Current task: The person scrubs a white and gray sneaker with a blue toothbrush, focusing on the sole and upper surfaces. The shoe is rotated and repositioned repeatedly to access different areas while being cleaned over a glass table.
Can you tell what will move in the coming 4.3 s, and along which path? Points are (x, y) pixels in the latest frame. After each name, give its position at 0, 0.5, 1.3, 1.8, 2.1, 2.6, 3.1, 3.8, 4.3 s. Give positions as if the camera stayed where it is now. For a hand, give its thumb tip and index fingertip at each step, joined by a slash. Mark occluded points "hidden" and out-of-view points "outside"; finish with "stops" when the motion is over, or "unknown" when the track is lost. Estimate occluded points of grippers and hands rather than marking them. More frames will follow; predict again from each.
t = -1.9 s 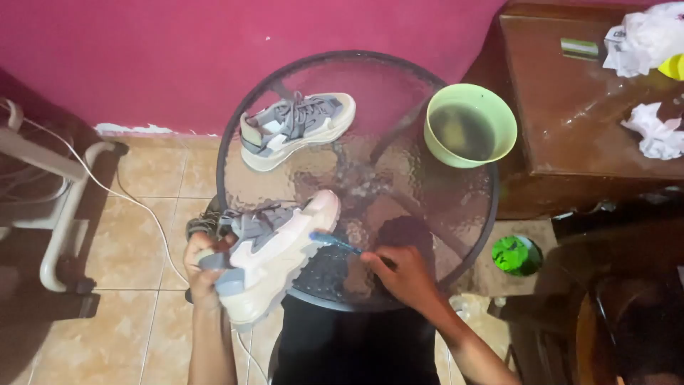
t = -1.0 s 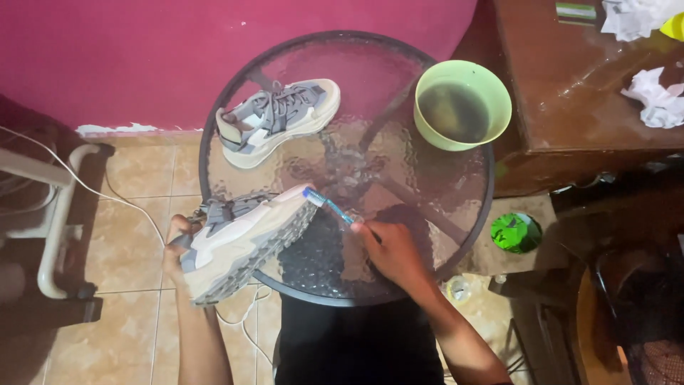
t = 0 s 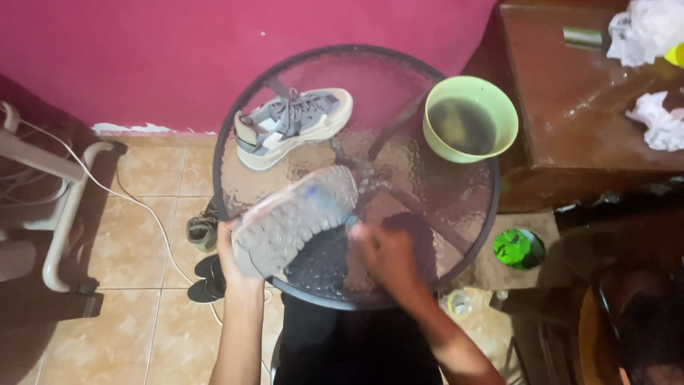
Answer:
white and gray sneaker: (292, 220) (293, 211) (296, 205) (298, 205) (298, 209) (299, 208) (299, 209) (301, 205) (301, 201)
blue toothbrush: (338, 211) (333, 213) (293, 246) (340, 218) (342, 230) (353, 229) (335, 221) (340, 228) (342, 234)
left hand: (239, 217)/(250, 210) (231, 216)/(244, 204) (239, 217)/(248, 210) (245, 219)/(248, 209) (242, 223)/(247, 214) (245, 222)/(248, 214) (245, 221)/(248, 214) (255, 220)/(248, 211) (252, 219)/(252, 211)
right hand: (358, 235)/(364, 243) (353, 242)/(358, 247) (310, 269)/(322, 283) (354, 246)/(357, 260) (354, 259)/(357, 275) (366, 255)/(363, 265) (336, 247)/(344, 252) (353, 252)/(352, 243) (354, 262)/(354, 253)

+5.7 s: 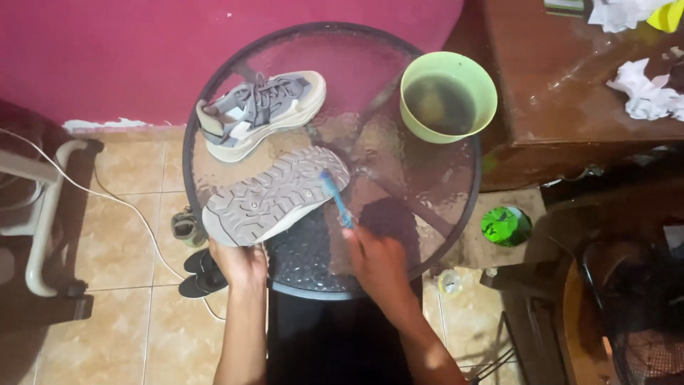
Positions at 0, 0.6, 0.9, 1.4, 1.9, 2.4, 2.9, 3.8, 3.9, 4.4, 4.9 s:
white and gray sneaker: (275, 196) (272, 197) (271, 190) (271, 194) (279, 204) (280, 212) (282, 212) (280, 202) (281, 197) (284, 188) (287, 189)
blue toothbrush: (340, 205) (362, 216) (359, 224) (349, 199) (322, 241) (336, 221) (346, 220) (333, 217) (334, 194) (335, 207) (321, 198)
left hand: (243, 210)/(242, 201) (233, 208)/(232, 201) (225, 196)/(224, 190) (222, 191)/(222, 186) (218, 187)/(215, 193) (228, 192)/(221, 189) (234, 189)/(225, 191) (233, 179)/(225, 182) (232, 176)/(228, 171) stops
right hand: (343, 235)/(350, 233) (372, 247)/(372, 236) (371, 254)/(374, 246) (361, 229)/(357, 220) (336, 268)/(334, 256) (348, 253)/(349, 238) (356, 248)/(358, 237) (340, 253)/(338, 249) (339, 221)/(335, 210) (340, 236)/(343, 227) (325, 227)/(324, 215)

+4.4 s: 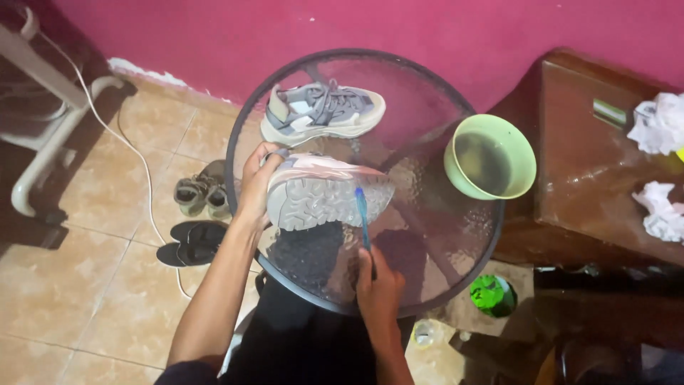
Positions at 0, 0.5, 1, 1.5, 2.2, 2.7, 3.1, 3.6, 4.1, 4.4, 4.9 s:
white and gray sneaker: (326, 190) (327, 192) (332, 196) (333, 193) (334, 195) (339, 195) (341, 197) (343, 194) stops
blue toothbrush: (364, 224) (357, 212) (353, 198) (353, 225) (345, 219) (336, 203) (335, 206) (317, 234) (324, 227) (337, 231) (346, 231)
left hand: (283, 161)/(283, 156) (283, 160)/(282, 155) (291, 159)/(284, 166) (289, 159)/(285, 166) (289, 164)/(285, 170) (292, 168)/(287, 175) (295, 169)/(289, 175) (297, 163)/(290, 170) (297, 166)/(292, 174) stops
right hand: (361, 253)/(365, 245) (352, 239)/(354, 228) (356, 224)/(354, 220) (357, 257)/(353, 250) (348, 250)/(346, 246) (339, 229)/(338, 230) (338, 237)/(340, 235) (322, 266)/(325, 254) (330, 262)/(332, 251) (343, 262)/(343, 260) (350, 265)/(351, 260)

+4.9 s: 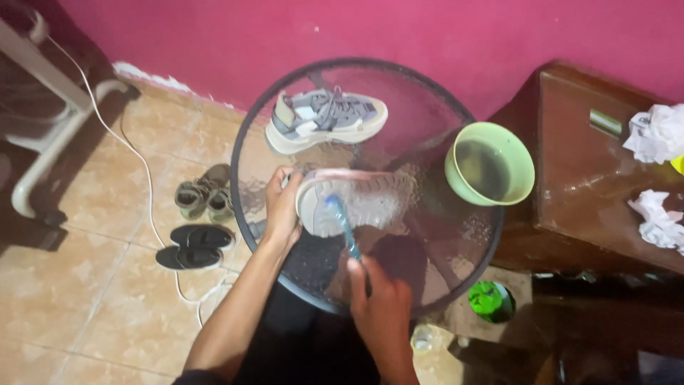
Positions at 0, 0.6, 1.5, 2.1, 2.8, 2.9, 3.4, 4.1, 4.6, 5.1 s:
white and gray sneaker: (352, 200) (350, 196) (348, 188) (349, 181) (351, 181) (348, 181) (350, 204) (353, 214) (356, 209) (356, 209)
blue toothbrush: (349, 234) (332, 234) (340, 221) (330, 223) (349, 221) (368, 218) (411, 224) (362, 253) (370, 247) (380, 257)
left hand: (301, 174)/(296, 182) (298, 172)/(294, 180) (299, 173)/(298, 178) (301, 177)/(303, 171) (306, 178)/(304, 172) (304, 177)/(302, 173) (314, 171)/(306, 168) (326, 195)/(328, 171) (304, 216)/(310, 182) (334, 214)/(325, 184)
right hand: (353, 268)/(354, 263) (334, 263)/(335, 258) (339, 251)/(339, 253) (324, 254)/(323, 262) (342, 252)/(341, 256) (364, 248)/(359, 250) (414, 254)/(401, 255) (369, 282)/(369, 282) (376, 271)/(376, 273) (388, 281)/(391, 267)

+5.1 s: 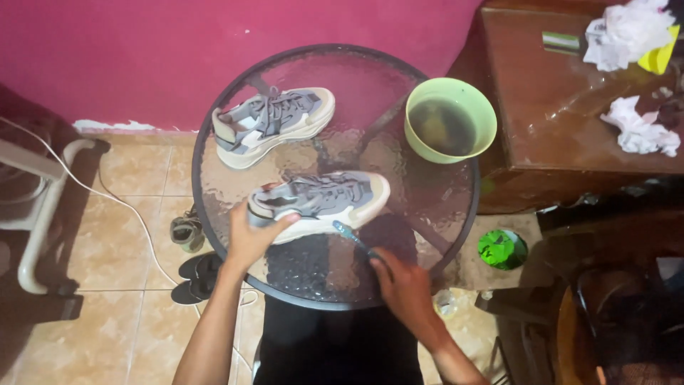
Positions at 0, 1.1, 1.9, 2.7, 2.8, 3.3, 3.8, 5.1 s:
white and gray sneaker: (318, 204) (282, 224) (278, 237) (307, 250) (320, 253) (328, 237) (327, 230) (327, 218)
blue toothbrush: (359, 244) (384, 244) (364, 252) (366, 243) (379, 239) (401, 250) (382, 235) (381, 216)
left hand: (297, 217)/(281, 189) (237, 212)/(232, 198) (236, 216)/(239, 199) (269, 215)/(278, 213) (276, 220)/(287, 217) (295, 227)/(316, 222) (292, 235)/(298, 243) (299, 215)/(292, 218)
right hand: (373, 264)/(372, 250) (399, 244)/(396, 230) (379, 248)/(370, 234) (372, 250)/(357, 243) (383, 234)/(360, 235) (417, 253)/(396, 233) (416, 240)/(410, 227) (398, 227)/(402, 230)

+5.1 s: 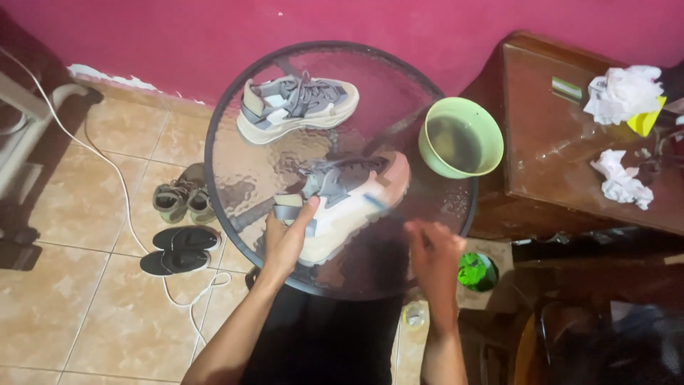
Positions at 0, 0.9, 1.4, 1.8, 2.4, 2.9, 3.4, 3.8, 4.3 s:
blue toothbrush: (392, 214) (351, 243) (348, 256) (378, 228) (361, 250) (371, 237) (406, 220) (380, 231) (377, 238)
left hand: (321, 197)/(308, 200) (308, 197)/(303, 173) (309, 199)/(305, 198) (312, 197)/(308, 202) (310, 195)/(305, 202) (309, 191)/(305, 198) (311, 191)/(308, 200) (330, 196)/(320, 196) (353, 198)/(335, 204)
right hand: (407, 226)/(409, 230) (369, 252)/(374, 249) (371, 254)/(374, 251) (393, 241)/(399, 240) (375, 258)/(381, 255) (384, 248)/(386, 246) (417, 233)/(415, 234) (396, 243)/(399, 239) (396, 244)/(395, 238)

